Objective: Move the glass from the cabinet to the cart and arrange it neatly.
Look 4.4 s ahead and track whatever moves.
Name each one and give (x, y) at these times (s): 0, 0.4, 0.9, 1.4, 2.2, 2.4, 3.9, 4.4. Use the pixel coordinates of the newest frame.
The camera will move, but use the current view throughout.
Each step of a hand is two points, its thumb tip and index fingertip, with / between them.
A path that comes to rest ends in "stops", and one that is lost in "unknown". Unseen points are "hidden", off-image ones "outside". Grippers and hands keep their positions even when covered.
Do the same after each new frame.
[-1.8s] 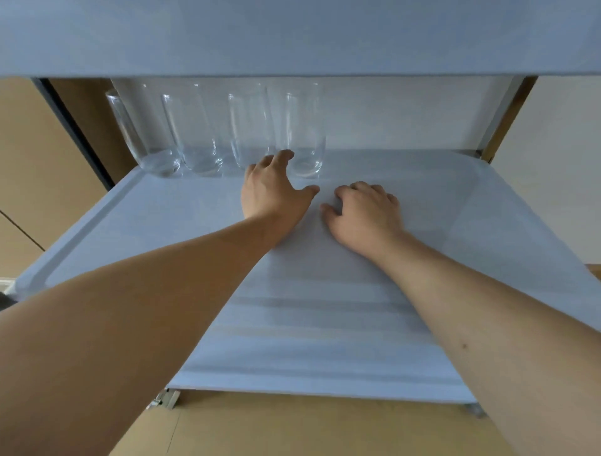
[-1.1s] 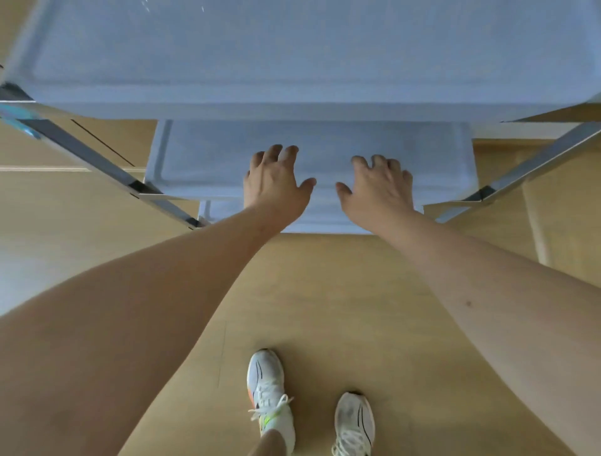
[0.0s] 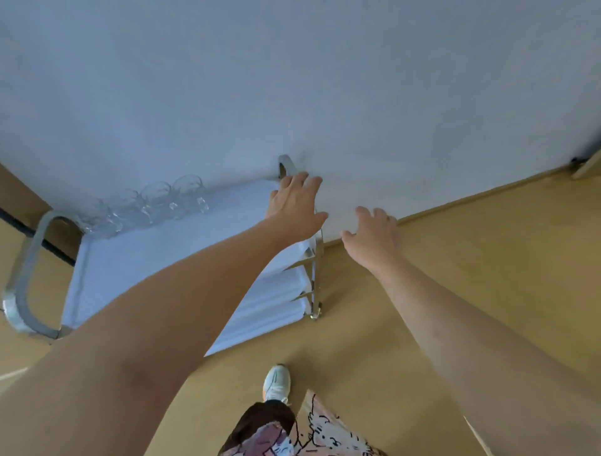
left hand: (324, 213)/(317, 179) (426, 152)/(432, 121) (581, 182)/outside outside outside outside unknown
right hand: (346, 228)/(358, 210) (442, 182)/(463, 173) (595, 205)/outside outside outside outside unknown

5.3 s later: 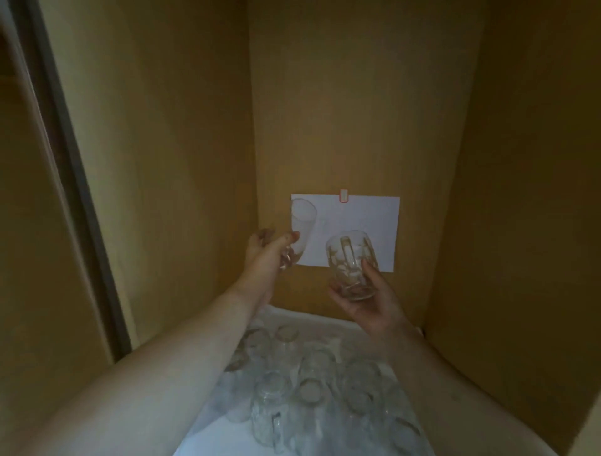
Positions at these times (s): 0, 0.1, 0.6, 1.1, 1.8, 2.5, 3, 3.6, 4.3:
tall clear glass: (298, 231) (293, 232) (261, 246) (269, 303) outside hidden hidden hidden hidden
dimpled glass mug: (352, 264) (348, 260) (339, 267) (385, 363) hidden hidden hidden hidden hidden
left hand: (297, 235)/(278, 231) (294, 236)/(271, 232) (278, 251)/(277, 244) (280, 305)/(293, 303) unknown
right hand: (356, 262)/(344, 262) (351, 258)/(339, 261) (338, 265)/(326, 265) (375, 365)/(360, 343) unknown

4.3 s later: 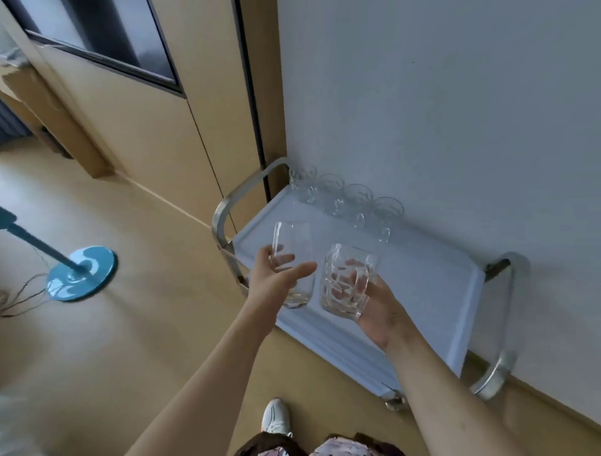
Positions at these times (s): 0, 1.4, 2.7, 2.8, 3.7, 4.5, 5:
tall clear glass: (293, 264) (388, 224) (375, 221) (365, 218) (217, 270) (274, 343) (303, 327)
dimpled glass mug: (347, 281) (413, 246) (417, 237) stops
left hand: (315, 265)/(287, 246) (400, 233)/(377, 222) (389, 230)/(366, 219) (380, 228)/(359, 215) (233, 283)/(236, 253) (285, 351)/(281, 324) (312, 334)/(309, 310)
right hand: (348, 279)/(339, 264) (403, 246)/(428, 226) (403, 235)/(435, 215) (396, 233)/(427, 215) (269, 304)/(301, 284) (300, 351)/(321, 337) (326, 328)/(343, 317)

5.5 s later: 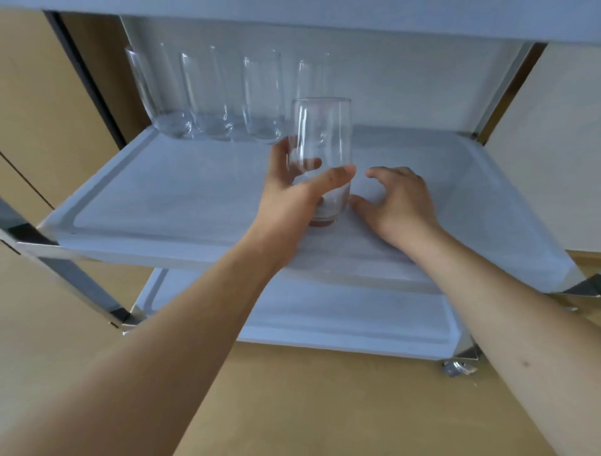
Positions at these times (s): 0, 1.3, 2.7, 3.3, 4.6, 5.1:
tall clear glass: (321, 160) (372, 109) (368, 109) hidden hidden hidden
left hand: (350, 172)/(309, 141) (397, 114)/(353, 88) (342, 160)/(321, 128) (299, 198)/(277, 168) unknown
right hand: (349, 195)/(368, 171) (376, 174)/(379, 178) (373, 177)/(377, 174) (341, 206)/(351, 184) unknown

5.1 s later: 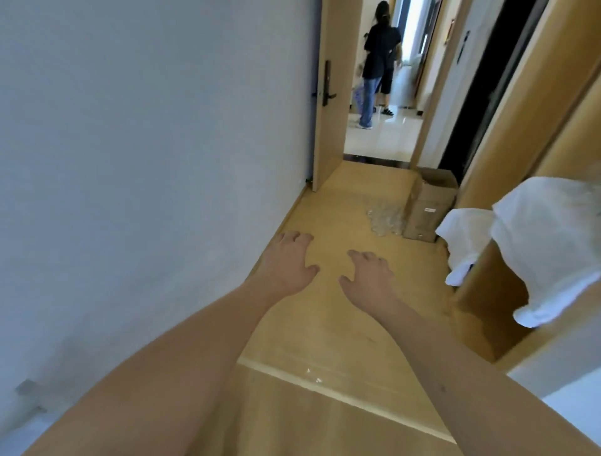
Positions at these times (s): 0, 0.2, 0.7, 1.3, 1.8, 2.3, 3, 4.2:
left hand: (318, 265)/(309, 235) (354, 234)/(348, 205) (448, 198)/(448, 176) (514, 172)/(521, 154) (555, 161)/(573, 148) (596, 157)/outside outside outside
right hand: (340, 274)/(350, 250) (379, 253)/(392, 233) (463, 214)/(477, 200) (524, 187)/(545, 179) (565, 172)/(594, 169) outside outside outside

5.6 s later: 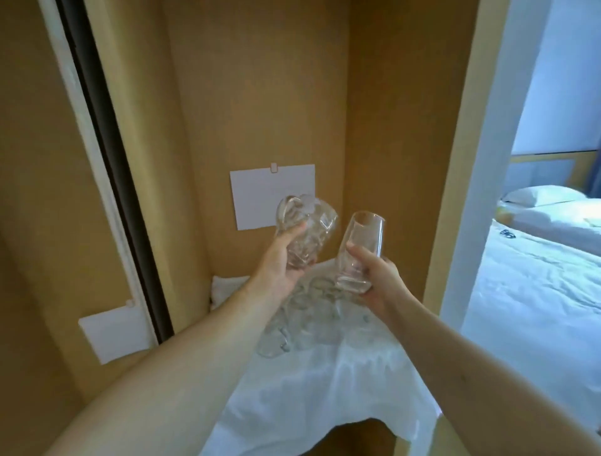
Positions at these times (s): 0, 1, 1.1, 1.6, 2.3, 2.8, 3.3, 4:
dimpled glass mug: (306, 228) outside outside outside outside outside hidden hidden
tall clear glass: (360, 251) outside outside outside outside outside hidden hidden
left hand: (311, 229)/(305, 228) outside outside outside outside outside unknown
right hand: (344, 248)/(349, 253) outside outside outside outside outside unknown

